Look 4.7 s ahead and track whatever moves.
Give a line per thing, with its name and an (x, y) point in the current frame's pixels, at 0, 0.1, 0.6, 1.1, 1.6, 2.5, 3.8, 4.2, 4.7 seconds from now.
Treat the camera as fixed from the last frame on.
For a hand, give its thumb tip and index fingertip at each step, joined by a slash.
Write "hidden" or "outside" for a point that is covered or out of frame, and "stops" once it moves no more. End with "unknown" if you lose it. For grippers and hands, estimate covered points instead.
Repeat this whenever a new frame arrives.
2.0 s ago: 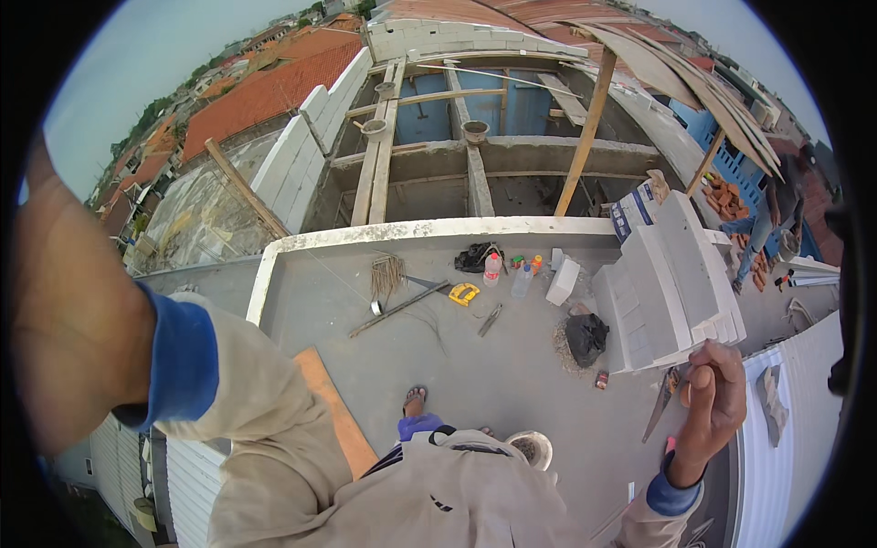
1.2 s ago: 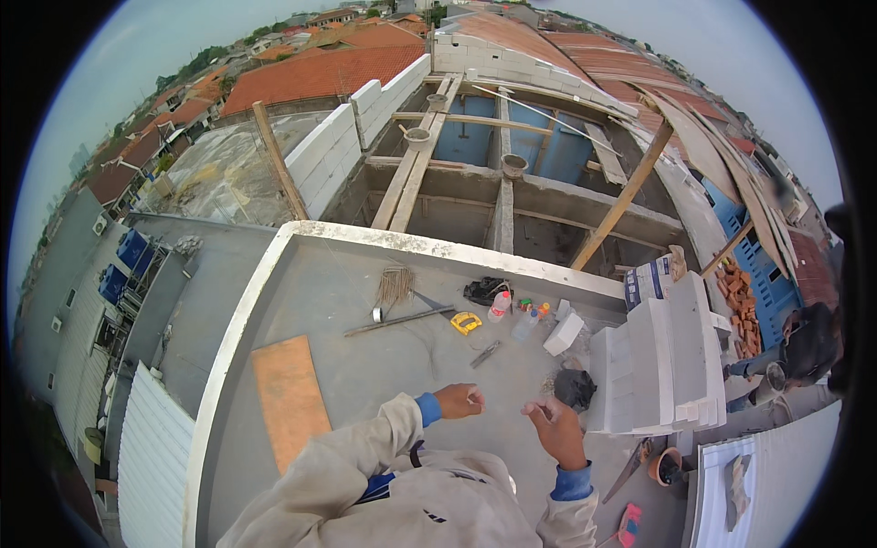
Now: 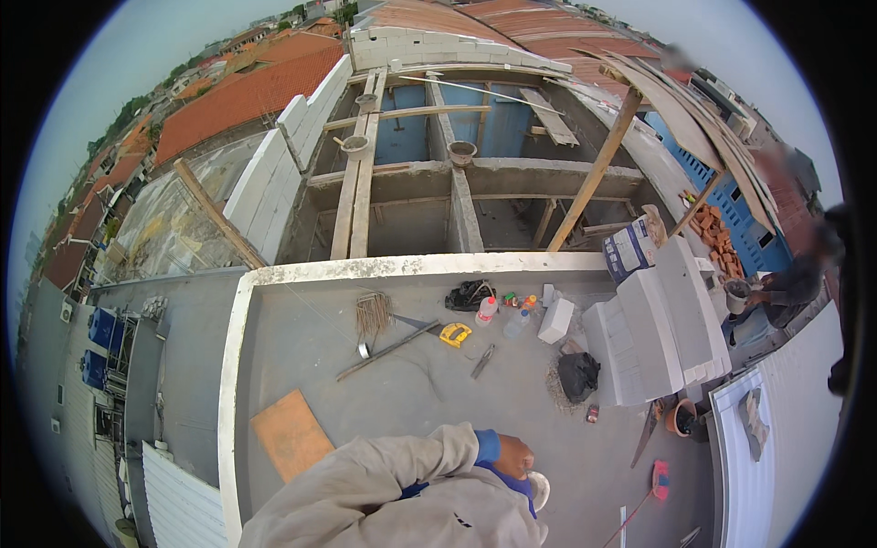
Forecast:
white aerated concrete block: (648, 329) (648, 329) (648, 329) (648, 329) (648, 329) (648, 329) (648, 329) (648, 329) (632, 321)
left hand: (522, 480)/(526, 466) (522, 468)/(524, 455) (453, 396)/(452, 400) (541, 367)/(538, 369) (527, 362)/(522, 365) (653, 392)/(649, 415) (666, 333)/(647, 326) (658, 336)/(642, 325) (640, 351)/(618, 331)
right hand: (510, 485)/(508, 484) (515, 494)/(513, 493) (577, 489)/(572, 489) (633, 427)/(634, 434) (689, 320)/(709, 315) (695, 337)/(711, 316) stops

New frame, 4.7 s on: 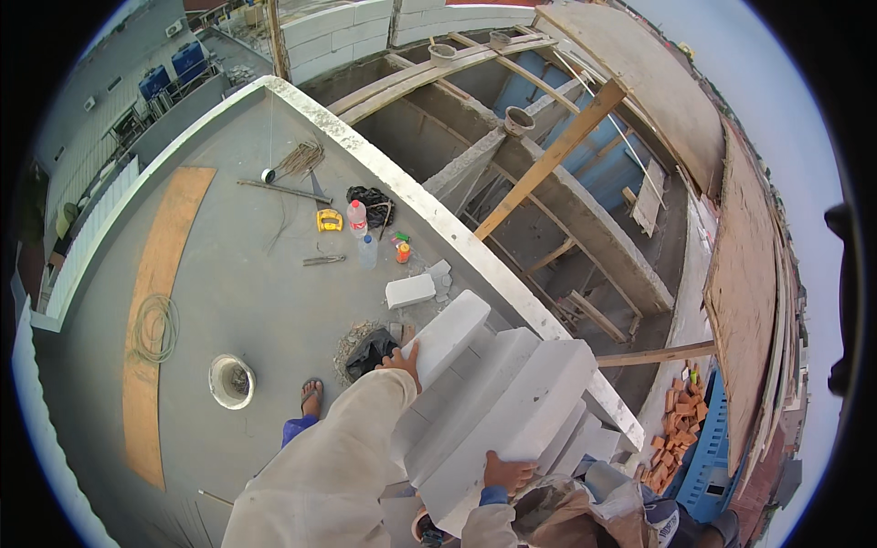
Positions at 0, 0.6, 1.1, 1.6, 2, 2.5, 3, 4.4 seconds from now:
white aerated concrete block: (518, 427) (508, 436) (397, 399) (351, 288) (377, 194) (426, 112) hidden (542, 115)
white aerated concrete block: (436, 348) (231, 382) (201, 382) (215, 256) (253, 171) (304, 140) (321, 112) (449, 85)
left hand: (414, 389)/(415, 342) (229, 415)/(234, 362) (195, 404)/(182, 382) (202, 300)/(189, 261) (239, 201)/(228, 169) (285, 157)/(282, 135) (301, 126)/(304, 106) (452, 89)/(437, 78)
right hand: (491, 458)/(540, 466) (493, 449)/(541, 458) (396, 467)/(435, 481) (352, 387)/(387, 397) (362, 288)/(408, 308) (410, 190)/(453, 214) unknown

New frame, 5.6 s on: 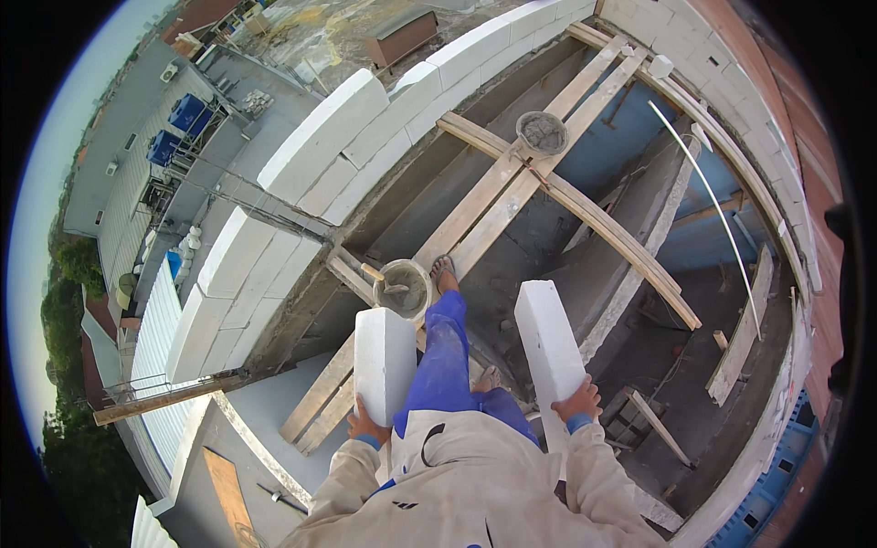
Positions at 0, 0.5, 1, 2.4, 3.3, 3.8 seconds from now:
white aerated concrete block: (554, 356) (489, 226) (480, 205) (487, 207) stops
white aerated concrete block: (384, 373) (366, 321) (390, 303) (457, 235) (471, 227) (471, 227)
light-colored mortar bucket: (401, 289) (401, 289) (401, 289) hidden (404, 319) (378, 329)
wooden-handled trowel: (381, 278) (381, 278) (381, 278) (381, 278) (381, 278) (369, 297)
left hand: (398, 422)/(354, 393) (381, 374)/(335, 338) (382, 374)/(349, 322) (451, 249)/(481, 243) (414, 340)/(418, 346) (345, 332)/(352, 337)
right hand: (554, 409)/(593, 377) (500, 257)/(522, 226) (499, 237)/(510, 206) (480, 272)/(496, 244) (531, 400)/(537, 388) (584, 418)/(592, 413)

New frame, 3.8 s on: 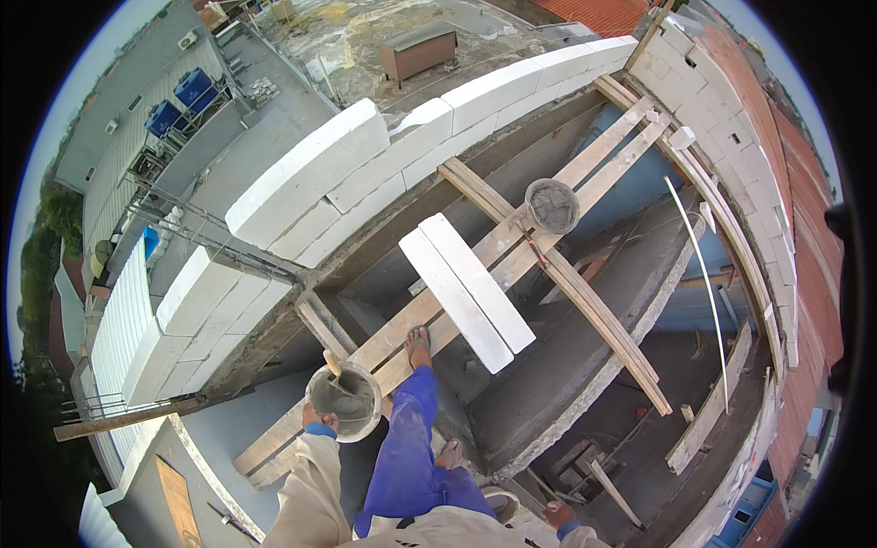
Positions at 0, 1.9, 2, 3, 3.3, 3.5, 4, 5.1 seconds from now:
light-colored mortar bucket: (343, 401) (514, 95) (514, 95) (461, 144) (462, 176) (473, 183) (483, 161) (540, 173)
wooden-handled trowel: (336, 373) (536, 108) (536, 106) (507, 147) (507, 173) (521, 175) (546, 139) (574, 186)
gray bucket of dark mortar: (551, 207) (551, 207) (551, 207) (551, 207) (551, 207) (551, 207) (551, 207) (628, 261)
left hand: (307, 402)/(314, 408) (515, 51)/(516, 63) (515, 50)/(515, 64) (439, 102)/(432, 109) (446, 135)/(443, 152) (459, 152)/(457, 166) (485, 151)/(483, 165) (519, 136)/(518, 146)
right hand: (541, 512)/(550, 505) (568, 125)/(564, 121) (569, 122)/(565, 120) (602, 179)/(597, 182) (661, 353)/(656, 357) (654, 338)/(649, 340) (587, 256)/(585, 259) (637, 283)/(636, 288)

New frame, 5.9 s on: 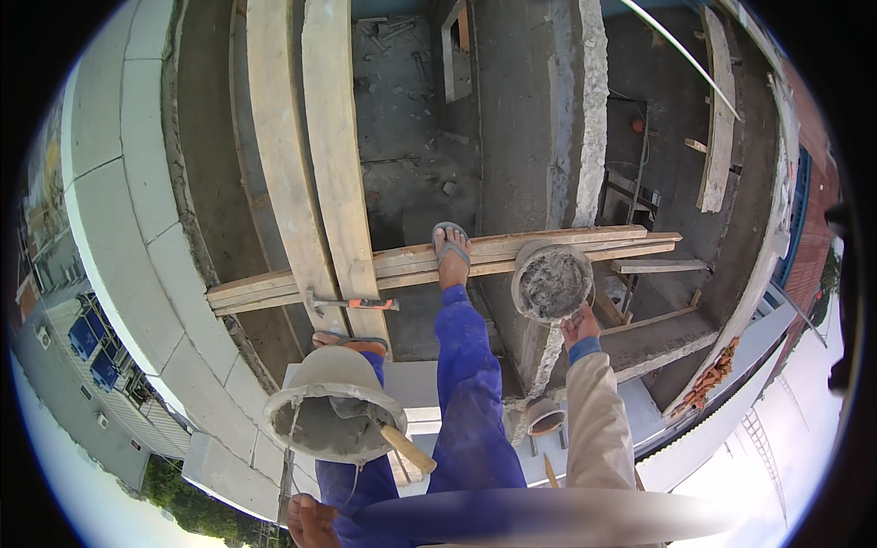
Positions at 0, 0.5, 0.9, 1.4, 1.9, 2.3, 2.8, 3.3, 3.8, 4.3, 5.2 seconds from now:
light-colored mortar bucket: (334, 411) (320, 404) (325, 406) (289, 482) (190, 546) outside (237, 519) (238, 534) (219, 534) (213, 530) outside
wooden-handled trowel: (388, 433) (375, 425) (374, 415) (299, 480) outside outside (221, 538) outside outside (187, 538) outside
left hand: (296, 496)/(308, 505) (301, 492)/(313, 501) (326, 466)/(338, 469) (338, 524)/(332, 498) (266, 528)/(237, 495) outside (283, 547)/(292, 533) outside/(288, 538) outside/(266, 539) outside/(264, 535) outside
right hand: (586, 298)/(580, 310) (585, 292)/(577, 301) (517, 330)/(520, 317) (296, 484)/(298, 477) outside unknown

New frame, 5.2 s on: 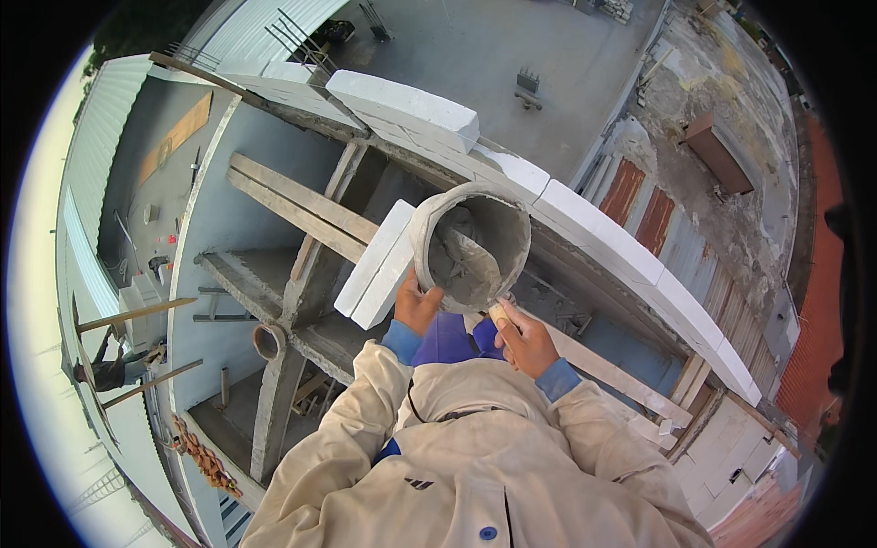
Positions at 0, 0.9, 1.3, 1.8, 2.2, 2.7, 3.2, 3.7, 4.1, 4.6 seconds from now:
light-colored mortar bucket: (471, 247) (431, 257) (410, 280) (429, 254) (472, 228) (503, 231) (462, 241) (454, 267) (476, 257) (526, 243)
wooden-handled trowel: (481, 277) (524, 213) (511, 162) (578, 201) (510, 260) (489, 250) (566, 216) (585, 209) (634, 256) (507, 271)
left hand: (440, 289)/(432, 254) (408, 285)/(400, 269) (387, 301)/(379, 289) (407, 276)/(401, 262) (447, 246)/(445, 230) (474, 247)/(476, 229) (439, 260)/(434, 244) (430, 282)/(426, 266) (451, 273)/(448, 259) (498, 253)/(501, 234)
right hand: (488, 330)/(485, 311) (527, 239)/(527, 235) (508, 181)/(518, 174) (573, 216)/(581, 214) (518, 288)/(526, 275) (491, 274)/(488, 268) (561, 244)/(567, 235) (582, 229)/(586, 226) (616, 273)/(627, 272) (508, 303)/(514, 291)

